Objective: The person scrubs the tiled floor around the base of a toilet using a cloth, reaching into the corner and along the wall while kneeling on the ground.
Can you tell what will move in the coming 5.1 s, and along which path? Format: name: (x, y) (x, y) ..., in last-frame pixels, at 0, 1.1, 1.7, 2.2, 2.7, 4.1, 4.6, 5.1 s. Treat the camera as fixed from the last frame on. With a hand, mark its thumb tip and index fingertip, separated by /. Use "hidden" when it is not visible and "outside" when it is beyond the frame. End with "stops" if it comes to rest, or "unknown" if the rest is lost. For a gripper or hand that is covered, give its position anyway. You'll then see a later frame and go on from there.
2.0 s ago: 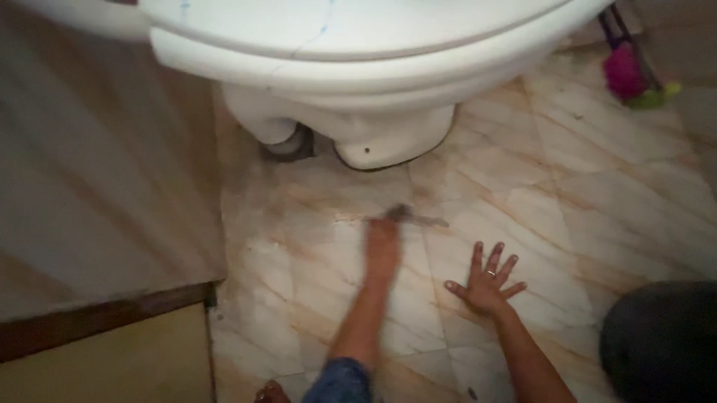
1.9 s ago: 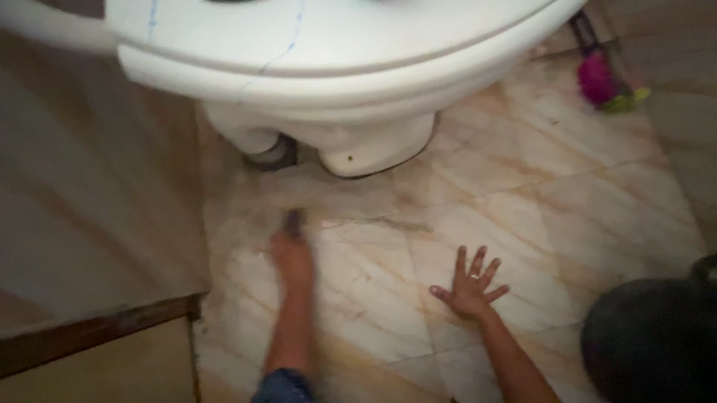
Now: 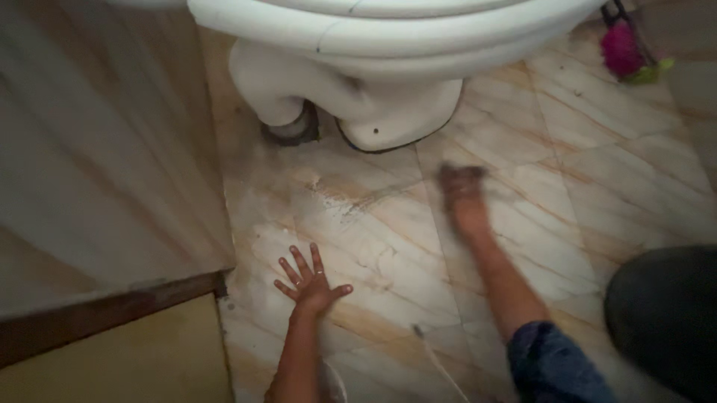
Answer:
small dark scrubbing cloth: (462, 175) (356, 195) (410, 159) (485, 113) (429, 145) (361, 186) (423, 166) (556, 158)
right hand: (450, 196)/(444, 177) (357, 222)/(350, 194) (373, 196)/(390, 158) (447, 141)/(461, 106) (398, 185)/(409, 147) (371, 199)/(366, 193) (420, 163)/(420, 163) (528, 166)/(538, 165)

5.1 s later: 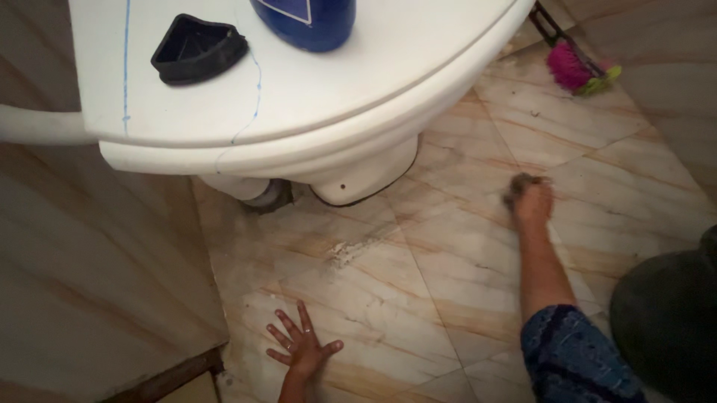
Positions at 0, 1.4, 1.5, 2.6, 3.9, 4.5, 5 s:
small dark scrubbing cloth: (521, 188) (431, 205) (448, 206) (290, 234) (259, 258) (307, 209) (284, 213)
left hand: (342, 346)/(297, 305) (339, 345)/(292, 305) (340, 345)/(293, 304) (322, 347)/(260, 322) (314, 354)/(261, 321) stops
right hand: (496, 199)/(505, 196) (425, 203)/(428, 188) (433, 210)/(439, 201) (282, 245)/(287, 244) (254, 267)/(254, 259) (301, 223)/(300, 211) (271, 242)/(274, 235)

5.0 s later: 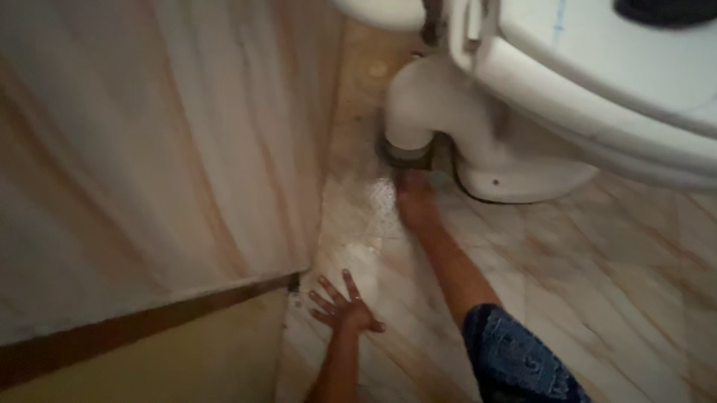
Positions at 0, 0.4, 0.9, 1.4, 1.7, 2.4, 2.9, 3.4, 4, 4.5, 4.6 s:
small dark scrubbing cloth: (409, 178) (380, 181) (376, 169) (372, 157) (346, 233) (347, 150) (333, 193) (334, 215) (342, 210) (340, 214) (348, 169)
right hand: (384, 201)/(385, 194) (374, 191)/(372, 186) (370, 176)/(376, 178) (366, 166)/(365, 164) (346, 224)/(343, 220) (339, 165)/(338, 154) (330, 197)/(330, 191) (340, 215)/(336, 204) (344, 215)/(335, 209) (345, 216)/(339, 208) (347, 189)/(343, 176)

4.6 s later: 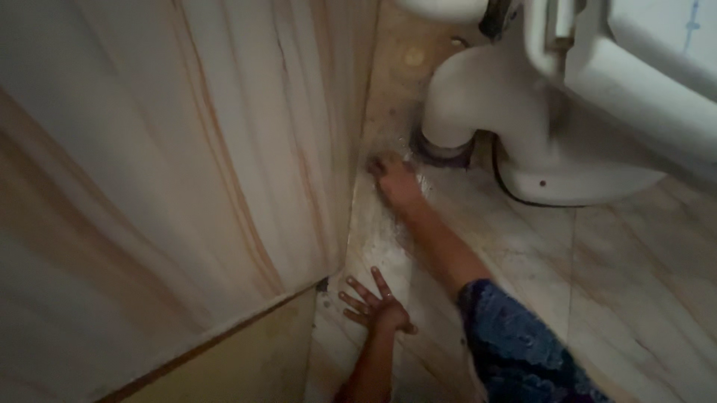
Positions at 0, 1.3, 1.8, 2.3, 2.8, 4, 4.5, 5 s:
small dark scrubbing cloth: (380, 167) (364, 272) (350, 253) (365, 232) (347, 277) (355, 264) (348, 290) (350, 278)
left hand: (415, 328)/(367, 269) (407, 330)/(338, 295) (407, 332)/(341, 305) (401, 354)/(340, 307) (399, 352)/(337, 305) (396, 340)/(335, 303) stops
right hand: (379, 188)/(374, 174) (360, 275)/(350, 263) (347, 268)/(349, 251) (365, 248)/(366, 242) (355, 276)/(354, 271) (358, 269)/(356, 264) (351, 282)/(348, 276) (356, 268)/(355, 264)

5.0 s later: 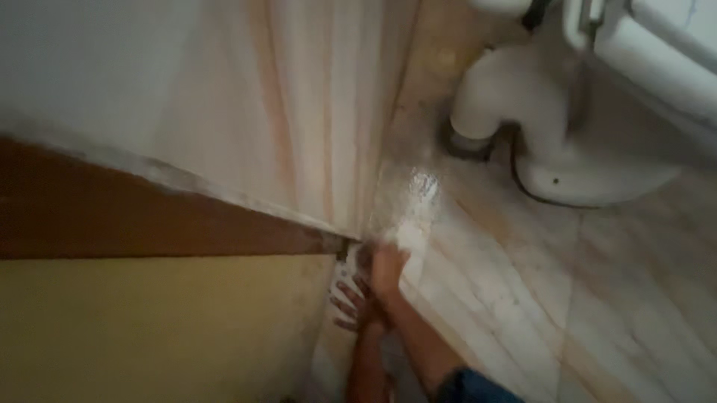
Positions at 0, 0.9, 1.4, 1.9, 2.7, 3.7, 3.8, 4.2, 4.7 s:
small dark scrubbing cloth: (367, 256) (370, 261) (402, 264) (383, 236) (420, 181) (466, 210) (466, 210) (406, 171) (419, 161)
left hand: (410, 316)/(353, 275) (409, 311)/(353, 278) (411, 321)/(352, 275) (409, 322)/(351, 275) (408, 320)/(349, 272) (447, 272)/(415, 239) (481, 245)/(458, 217) (422, 191)/(412, 174) (423, 185)/(425, 170)
right hand: (373, 248)/(372, 244) (375, 258)/(373, 252) (408, 270)/(401, 258) (377, 235)/(379, 233) (422, 191)/(416, 187) (526, 257)/(553, 236) (535, 264)/(568, 240) (532, 273)/(567, 240) (527, 281)/(565, 244)

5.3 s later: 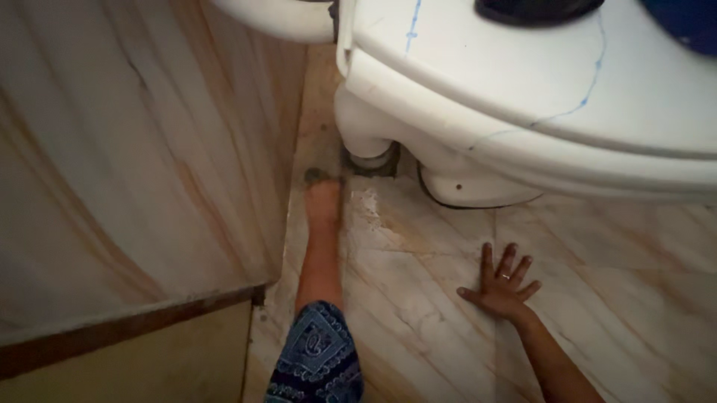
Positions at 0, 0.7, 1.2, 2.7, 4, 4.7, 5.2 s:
small dark scrubbing cloth: (320, 177) (405, 187) (378, 187) (323, 181) (307, 199) (304, 182) (299, 118)
left hand: (337, 194)/(336, 186) (391, 202)/(391, 194) (383, 193)/(383, 184) (328, 184)/(322, 180) (322, 182)/(316, 178) (317, 185)/(309, 177) (319, 131)/(308, 125)

